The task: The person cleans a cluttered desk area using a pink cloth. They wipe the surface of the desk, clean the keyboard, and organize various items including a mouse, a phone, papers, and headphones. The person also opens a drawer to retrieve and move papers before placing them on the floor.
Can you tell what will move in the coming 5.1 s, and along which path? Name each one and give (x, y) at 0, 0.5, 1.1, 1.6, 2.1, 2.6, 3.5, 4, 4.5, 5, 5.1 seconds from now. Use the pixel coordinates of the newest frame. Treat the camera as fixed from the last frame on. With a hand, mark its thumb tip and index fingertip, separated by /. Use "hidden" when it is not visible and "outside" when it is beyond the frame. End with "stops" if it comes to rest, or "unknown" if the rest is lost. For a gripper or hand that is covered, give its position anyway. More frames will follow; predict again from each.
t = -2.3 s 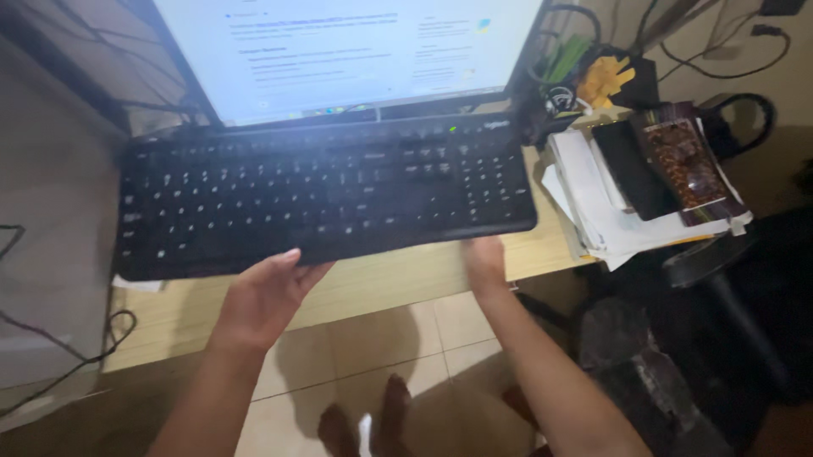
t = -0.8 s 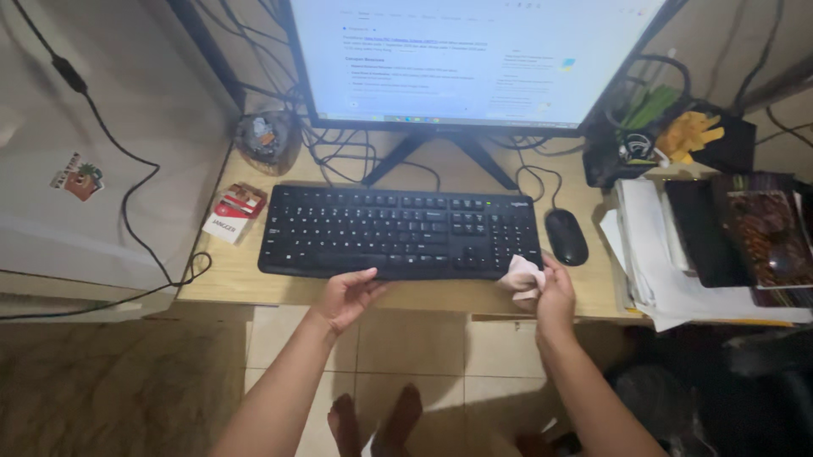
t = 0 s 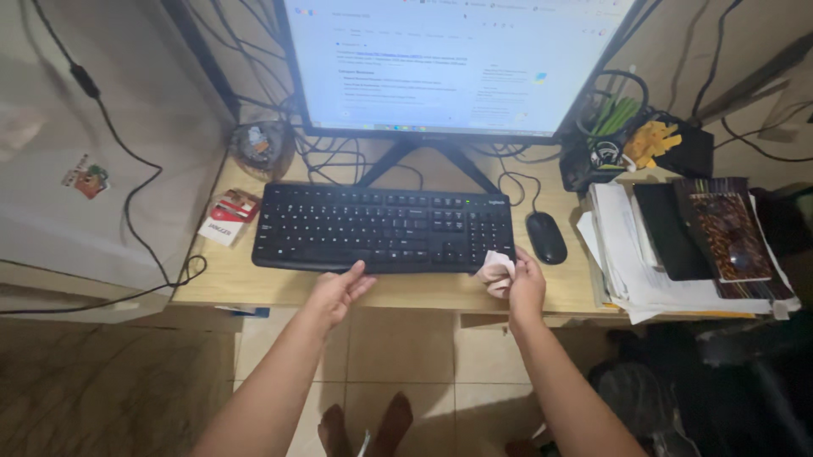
black computer mouse: (546, 237) (546, 237) (546, 237) (571, 245) (592, 194) (571, 217) (565, 204) (548, 195) stops
pink cloth with dark spot: (494, 273) (486, 278) (517, 277) (600, 266) (561, 218) (614, 266) (584, 267) (388, 264) (213, 287) (335, 309) (410, 335)
left hand: (360, 265)/(362, 273) (353, 272)/(356, 284) (417, 280)/(418, 297) (567, 246)/(582, 241) (577, 195)/(602, 184) (563, 207)/(590, 204) (550, 207)/(585, 196) (335, 323)/(341, 316) (220, 316)/(238, 310) (322, 300)/(334, 290) (385, 330)/(396, 326)
right hand: (522, 261)/(510, 247) (511, 265)/(499, 252) (534, 254)/(554, 237) (632, 280)/(620, 272) (559, 227)/(555, 213) (616, 286)/(613, 265) (584, 320)/(579, 280) (383, 300)/(377, 275) (219, 323)/(210, 300) (346, 302)/(348, 289) (413, 327)/(424, 301)

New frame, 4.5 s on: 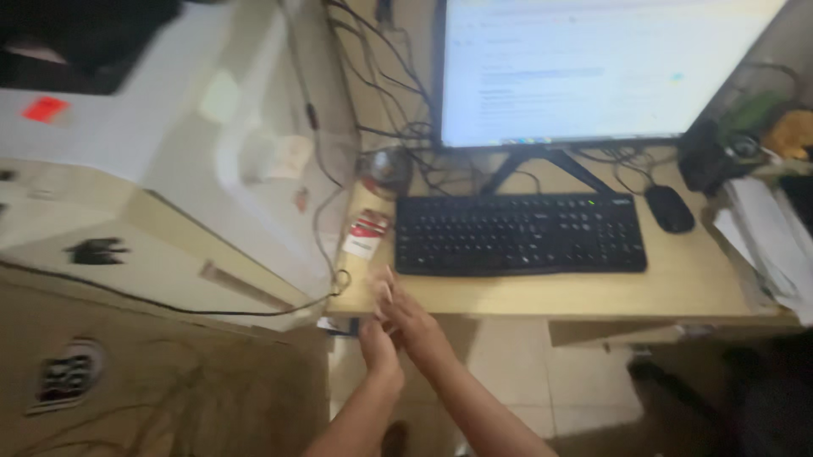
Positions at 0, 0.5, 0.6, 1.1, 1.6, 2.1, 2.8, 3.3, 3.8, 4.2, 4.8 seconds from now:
pink cloth with dark spot: (381, 284) (503, 302) (588, 324) (786, 331) outside (692, 377) (627, 333) (699, 348) (722, 366) (733, 285) (753, 285)
small pink cloth: hidden hidden hidden (763, 371) (661, 277) (661, 277) (648, 286) (764, 343) (773, 358) (765, 278) (758, 307)
left hand: (373, 315)/(383, 311) (485, 293)/(494, 285) (560, 318)/(571, 315) (719, 320)/(709, 291) outside/(800, 409) (655, 355)/(653, 352) (619, 324)/(624, 315) (709, 343)/(723, 333) (752, 354)/(746, 346) (732, 245)/(726, 240) (807, 322)/(805, 307)
right hand: (388, 317)/(380, 296) (520, 291)/(516, 281) (590, 315)/(593, 291) outside outside (721, 401)/(733, 374) (654, 291)/(680, 284) (741, 327)/(743, 326) (731, 366)/(752, 360) (739, 292)/(747, 298) outside

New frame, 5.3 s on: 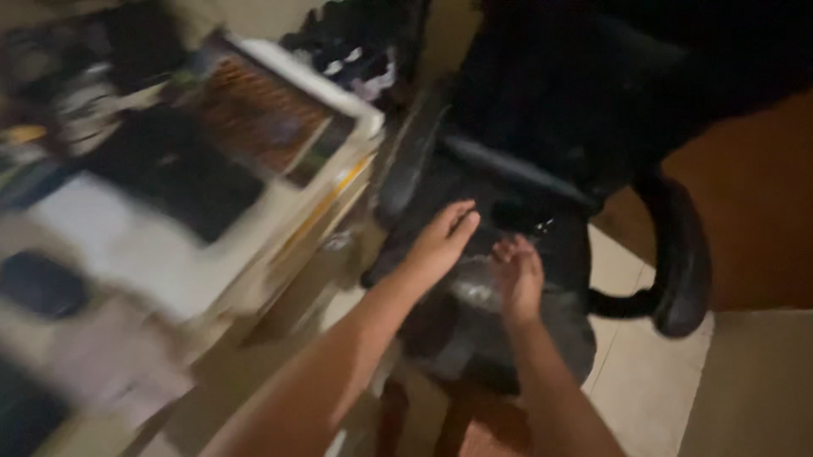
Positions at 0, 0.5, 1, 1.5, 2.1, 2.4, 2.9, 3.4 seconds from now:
dark smartphone: (518, 218) (543, 237) (558, 243) (405, 151) (293, 98) (278, 121) (264, 134) (261, 143)
eyeglasses: (191, 127) (191, 127) (191, 127) (191, 127) (236, 144) (233, 150) (227, 160) (220, 173)
left hand: (475, 215)/(470, 200) (526, 223)/(523, 209) (533, 263)/(527, 255) (382, 181)/(376, 183) (221, 122)/(224, 123) (206, 130)/(213, 126) (180, 138)/(190, 121) (414, 252)/(393, 213)
right hand: (530, 243)/(519, 232) (547, 255)/(537, 252) (558, 259)/(560, 255) (420, 165)/(422, 142) (305, 89)/(302, 73) (284, 116)/(277, 94) (259, 112)/(258, 93) (499, 176)/(504, 157)

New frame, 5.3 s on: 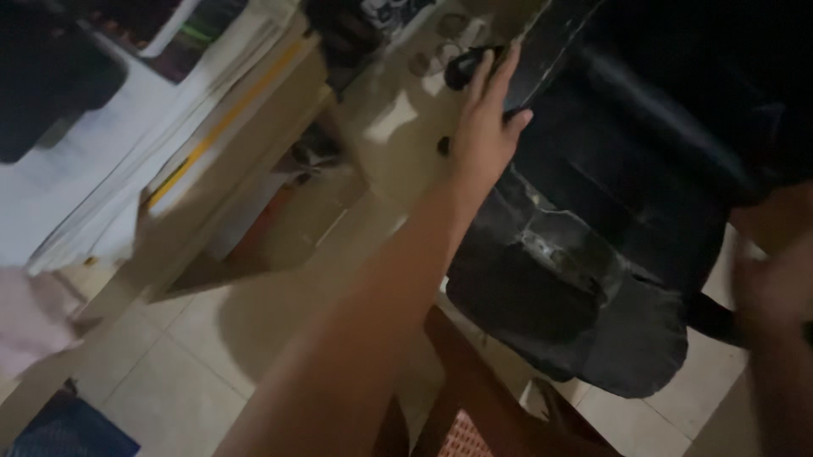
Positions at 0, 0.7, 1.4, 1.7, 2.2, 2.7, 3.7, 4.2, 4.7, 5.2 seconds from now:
black office chair: (635, 178) (488, 188) stops
stack of printed papers: hidden hidden hidden hidden hidden hidden (264, 195) (262, 194) (268, 191) (286, 229)
left hand: (525, 107)/(513, 45) (228, 232)/(213, 217) (231, 213)/(221, 199) (244, 203)/(238, 190) (233, 188)/(227, 179) (239, 167)/(231, 160) (234, 210)/(227, 207) (228, 198)/(213, 196) (249, 181)/(242, 181) (274, 244)/(263, 235)
right hand: (717, 227)/(777, 181) (284, 197)/(284, 175) (275, 207)/(273, 171) (265, 179)/(259, 170) (249, 130)/(232, 136) (267, 157)/(257, 166) (333, 158)/(340, 152) (273, 154)/(291, 137) (255, 156)/(267, 142) (277, 164)/(282, 143)

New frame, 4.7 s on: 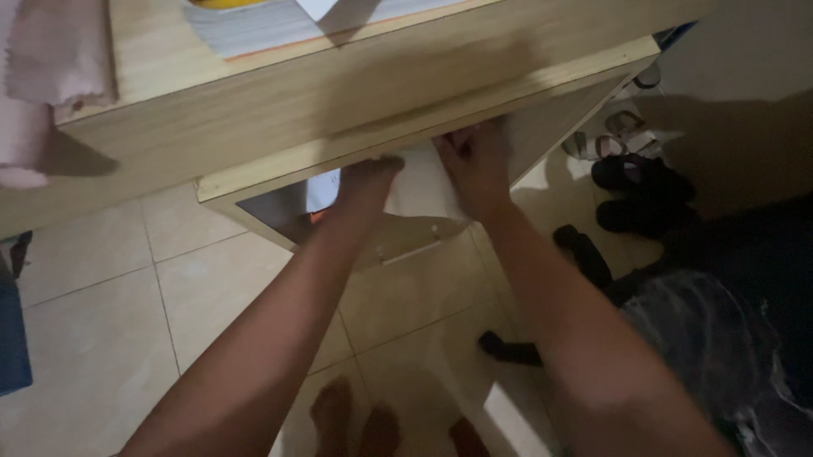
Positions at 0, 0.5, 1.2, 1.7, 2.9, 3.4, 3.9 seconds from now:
stack of printed papers: (417, 185) (419, 242) (446, 334) outside outside outside outside
left hand: (402, 162)/(389, 157) (407, 253)/(389, 232) (344, 322)/(364, 308) (699, 339)/(687, 307) outside (781, 280)/(756, 223) (715, 284)/(647, 280)
right hand: (439, 140)/(459, 133) (458, 163)/(475, 144) (513, 279)/(477, 271) outside outside outside outside/(784, 327)

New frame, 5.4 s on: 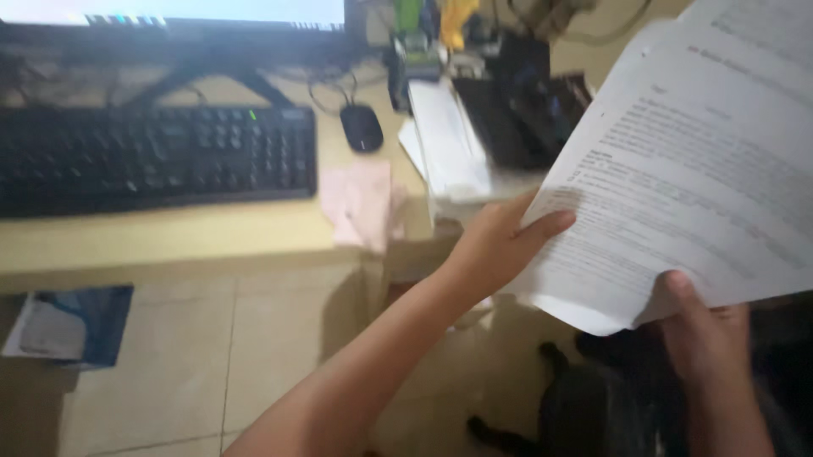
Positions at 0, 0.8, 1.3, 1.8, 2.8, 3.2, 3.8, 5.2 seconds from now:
stack of printed papers: (686, 171) outside outside (555, 3) (3, 104) outside outside outside
left hand: (570, 214)/(567, 193) outside outside (453, 5)/outside outside outside outside outside
right hand: (670, 271)/(692, 234) (593, 72)/(594, 66) (588, 46)/(590, 34) (572, 72)/(575, 64) (110, 186)/(125, 165) outside outside outside

